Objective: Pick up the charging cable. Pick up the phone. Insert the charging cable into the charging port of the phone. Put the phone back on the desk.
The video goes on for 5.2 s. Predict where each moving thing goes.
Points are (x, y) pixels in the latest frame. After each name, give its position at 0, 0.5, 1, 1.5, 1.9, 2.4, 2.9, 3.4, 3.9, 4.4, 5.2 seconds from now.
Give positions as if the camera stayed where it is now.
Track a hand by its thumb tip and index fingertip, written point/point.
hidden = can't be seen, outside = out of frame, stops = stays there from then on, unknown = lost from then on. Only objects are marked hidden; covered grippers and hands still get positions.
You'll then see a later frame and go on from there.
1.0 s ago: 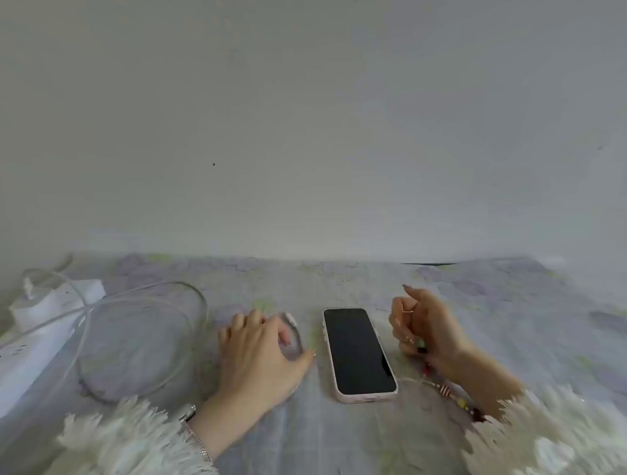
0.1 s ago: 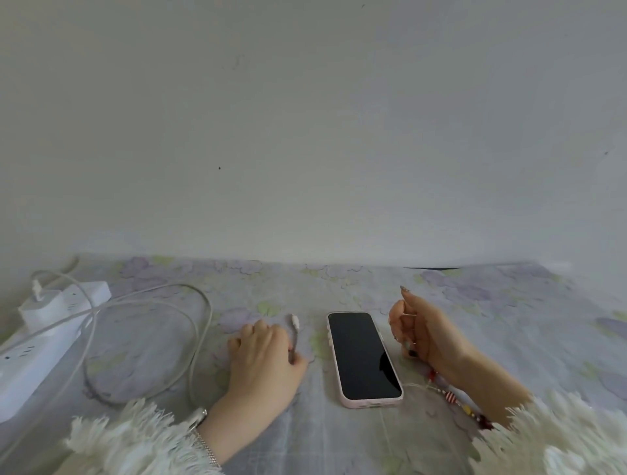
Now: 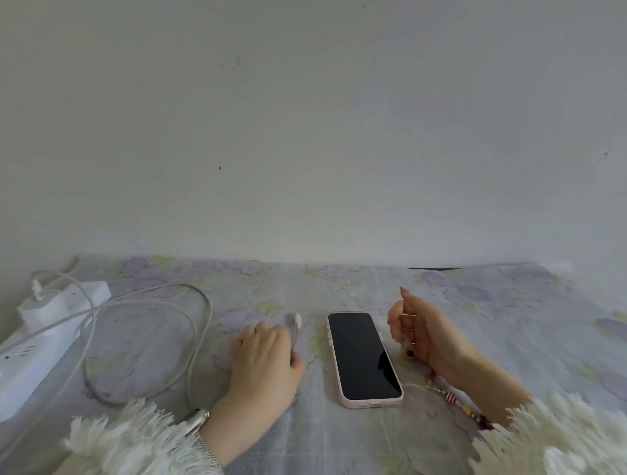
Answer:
white charging cable: (297, 332) (307, 312) (309, 317) (305, 322) (291, 315) (355, 374) (354, 374) (353, 374) (352, 379) (351, 381) (368, 391)
phone in pink case with beaded strap: (363, 357) (363, 357) (364, 355) (367, 351) (373, 322) (374, 316) (367, 314) (365, 314) (364, 312) (363, 311) (364, 325)
left hand: (295, 339)/(289, 340) (316, 325)/(318, 337) (320, 327)/(330, 330) (312, 326)/(327, 326) (292, 302)/(303, 311) (360, 370)/(363, 390) (364, 369)/(366, 391) (363, 370)/(368, 390) (363, 371)/(367, 391) (361, 371)/(367, 393) (354, 376)/(335, 321)
right hand: (397, 292)/(395, 326) (412, 282)/(389, 293) (403, 295)/(379, 322) (378, 333)/(359, 337) (390, 319)/(373, 321) (392, 317)/(374, 313) (388, 313)/(371, 311) (385, 309)/(367, 309) (383, 303)/(370, 300) (383, 302)/(371, 296) (381, 310)/(358, 311)

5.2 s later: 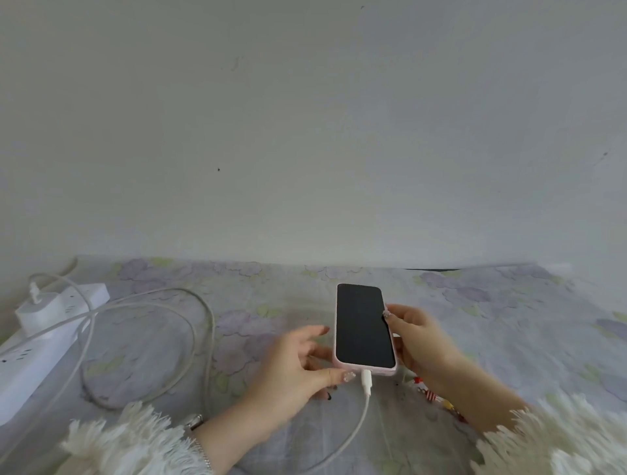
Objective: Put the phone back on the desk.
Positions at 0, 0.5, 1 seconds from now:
phone in pink case with beaded strap: (363, 327) (349, 333) (348, 339)
left hand: (354, 378)/(334, 323) (346, 369)/(355, 345) (344, 382)/(340, 368)
right hand: (380, 311)/(358, 313) (367, 326)/(350, 338) (367, 331)/(369, 351)

